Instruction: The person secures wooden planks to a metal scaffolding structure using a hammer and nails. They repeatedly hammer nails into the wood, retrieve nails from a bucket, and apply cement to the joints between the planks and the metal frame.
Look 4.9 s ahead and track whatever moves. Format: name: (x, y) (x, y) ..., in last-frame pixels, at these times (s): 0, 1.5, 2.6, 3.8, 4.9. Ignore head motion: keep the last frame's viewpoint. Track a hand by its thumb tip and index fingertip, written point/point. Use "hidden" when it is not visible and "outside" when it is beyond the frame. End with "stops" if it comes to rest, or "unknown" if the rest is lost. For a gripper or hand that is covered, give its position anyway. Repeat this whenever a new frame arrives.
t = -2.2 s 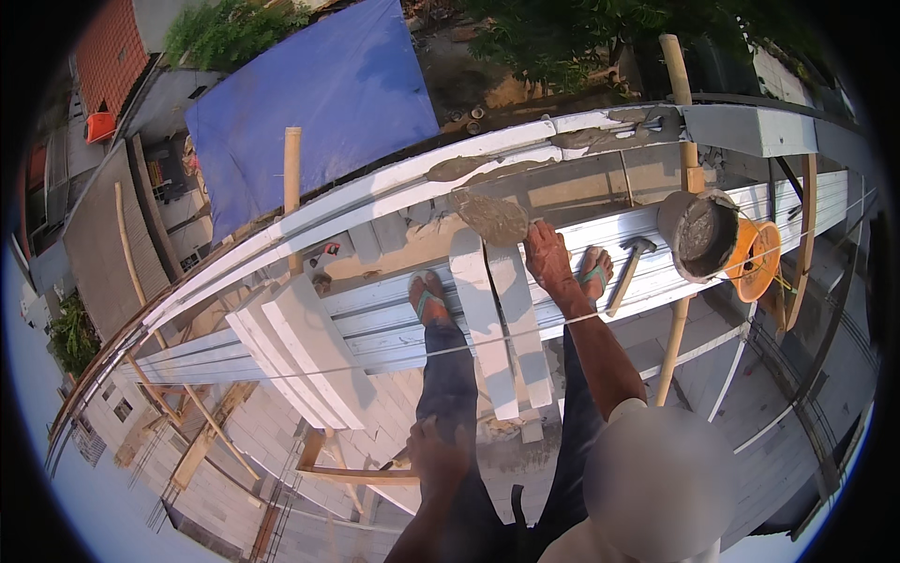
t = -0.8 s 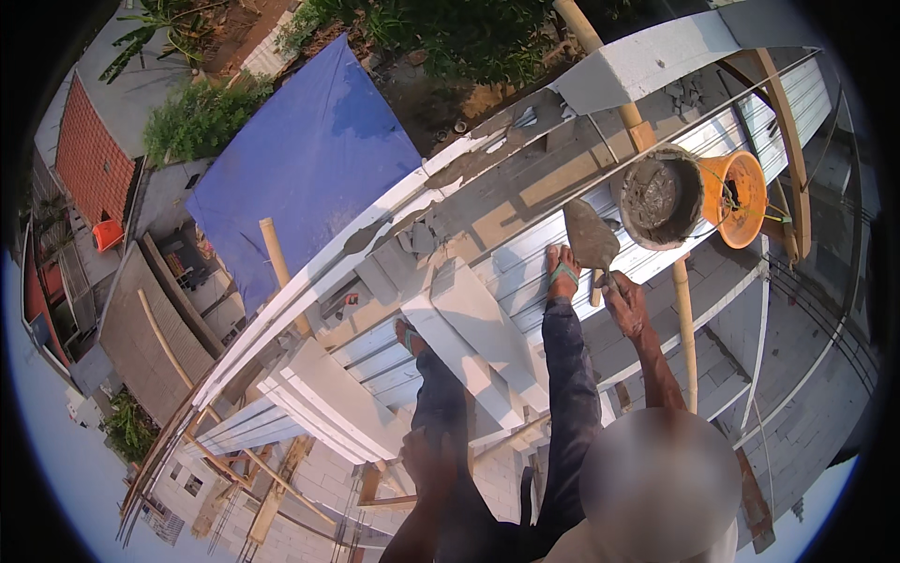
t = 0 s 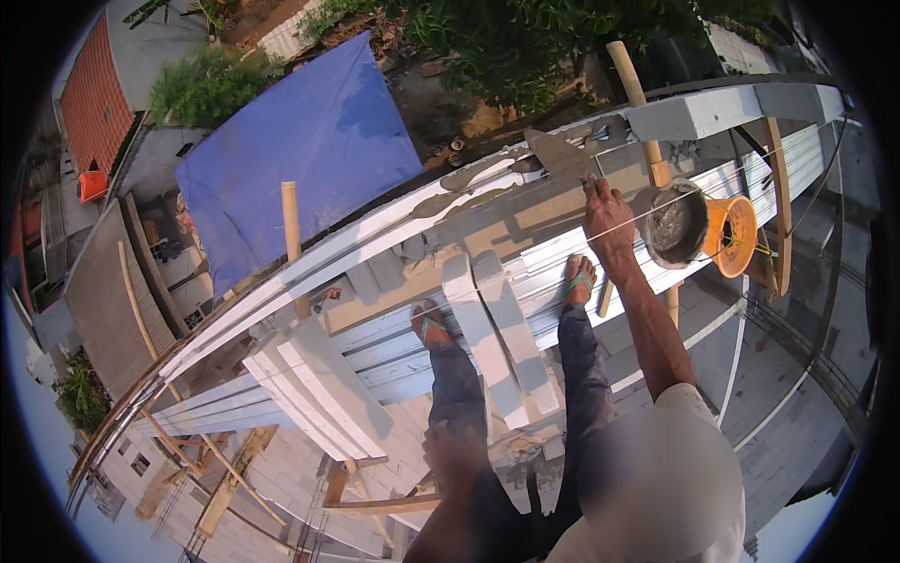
metal mortar trowel: (562, 158) (662, 249) (504, 196) (549, 259) (665, 251)
right hand: (592, 210)/(590, 183) (659, 272)/(657, 277) (525, 236)/(524, 217) (552, 288)/(557, 280) (663, 264)/(663, 268)

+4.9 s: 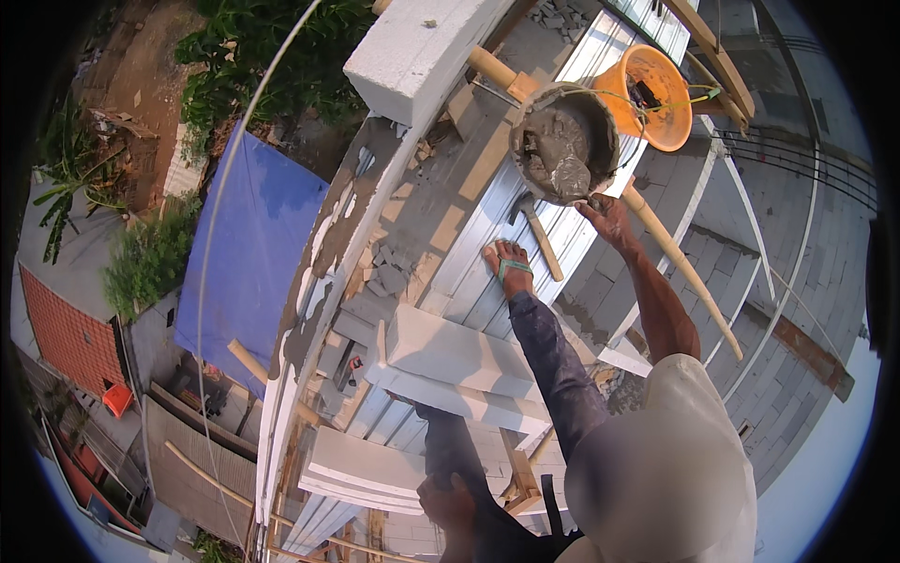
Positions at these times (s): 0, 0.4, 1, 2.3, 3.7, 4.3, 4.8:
metal mortar trowel: (570, 179) (478, 189) (432, 141) (551, 177) stops
long white concrete block: (461, 355) (461, 355) (461, 355) (456, 353) (445, 363) (353, 428) (314, 349)
right hand: (572, 200)/(578, 200) (508, 226)/(524, 222) (499, 147)/(518, 163) (499, 385)/(490, 339) (506, 431)/(516, 388) (389, 435)/(346, 412) (330, 354)/(278, 343)

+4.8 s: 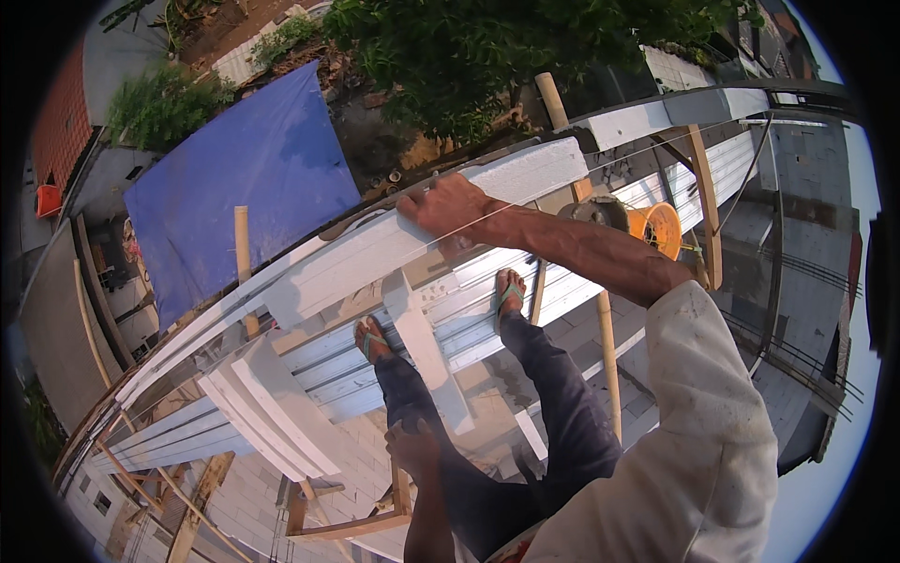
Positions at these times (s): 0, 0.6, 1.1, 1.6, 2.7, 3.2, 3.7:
long white concrete block: (429, 225) (446, 194) (444, 196) (434, 199) (421, 174) (420, 177) (415, 181)
left hand: (421, 424)/(399, 424) (422, 424)/(400, 423) (424, 423)/(401, 422) (409, 411)/(385, 407) (335, 256)/(306, 229) (340, 246)/(315, 224) (339, 246)/(320, 222)
right hand: (449, 233)/(416, 200) (467, 198)/(439, 168) (470, 200)/(445, 166) (479, 189)/(440, 160) (486, 185)/(440, 129) (492, 179)/(452, 118) (486, 173)/(454, 123)

